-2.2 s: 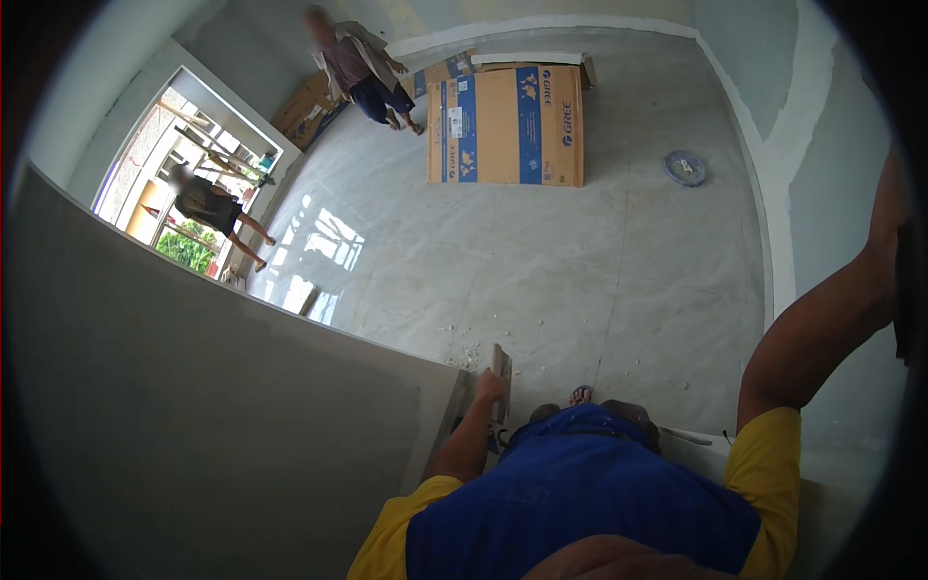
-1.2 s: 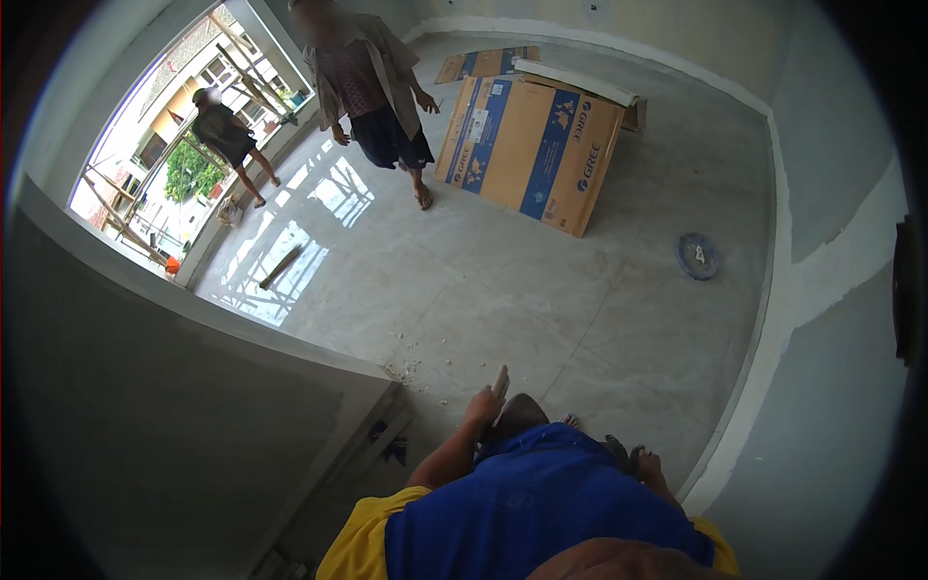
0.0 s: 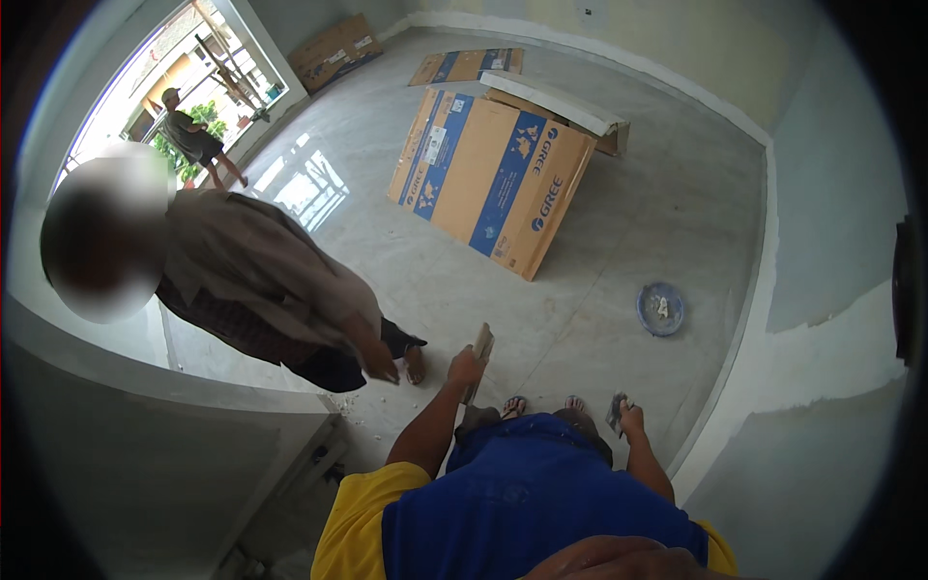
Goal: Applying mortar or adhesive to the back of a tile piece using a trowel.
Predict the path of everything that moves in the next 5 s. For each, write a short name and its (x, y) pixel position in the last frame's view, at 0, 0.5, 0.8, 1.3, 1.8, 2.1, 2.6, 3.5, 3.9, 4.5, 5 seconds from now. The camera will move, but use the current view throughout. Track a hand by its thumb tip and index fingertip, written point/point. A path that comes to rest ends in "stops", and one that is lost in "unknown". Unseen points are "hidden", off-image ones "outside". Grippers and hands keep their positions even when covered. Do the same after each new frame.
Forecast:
wide steel scraper with wooden grip: (478, 355) (485, 453) (473, 468) (398, 453) (375, 419) (345, 380) (308, 335) (265, 298) (236, 285) (228, 250) (240, 246)
small steel putty scraper: (616, 413) (672, 405) (623, 339) (467, 369) (387, 396) (340, 369) (298, 322) (273, 295) (246, 266) (247, 229) (225, 234)
left hand: (485, 361)/(473, 354) (498, 462)/(485, 463) (486, 469)/(476, 478) (395, 447)/(394, 454) (382, 418)/(373, 421) (359, 374)/(346, 379) (326, 334)/(323, 333) (279, 298)/(275, 296) (245, 286)/(244, 286) (231, 250)/(225, 255) (241, 247)/(245, 239)
right hand: (620, 400)/(622, 406) (667, 391)/(673, 394) (616, 327)/(623, 331) (459, 362)/(474, 368) (380, 393)/(396, 397) (336, 369)/(340, 370) (295, 315)/(299, 318) (273, 290)/(275, 289) (243, 272)/(245, 269) (242, 228)/(250, 234) (234, 227)/(222, 228)

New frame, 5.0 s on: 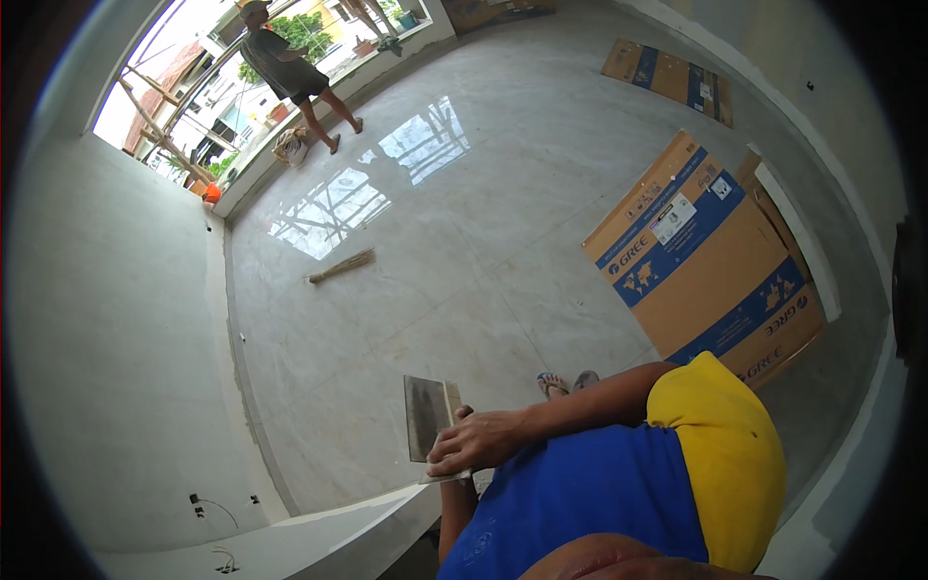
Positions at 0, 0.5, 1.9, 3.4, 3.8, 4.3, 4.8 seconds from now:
wide steel scraper with wooden grip: (431, 418) (425, 402) (470, 483) outside outside outside outside
small steel putty scraper: (444, 476) (429, 364) (540, 357) hidden outside (372, 571) (347, 577)
left hand: (432, 418)/(444, 410) (427, 389)/(446, 388) (456, 479)/(476, 474) outside outside outside outside
right hand: (456, 450)/(428, 453) (442, 386)/(417, 375) (520, 343)/(531, 349) (469, 538)/(465, 534) (426, 579)/(425, 579) (370, 576)/(374, 572) (346, 575)/(347, 571)

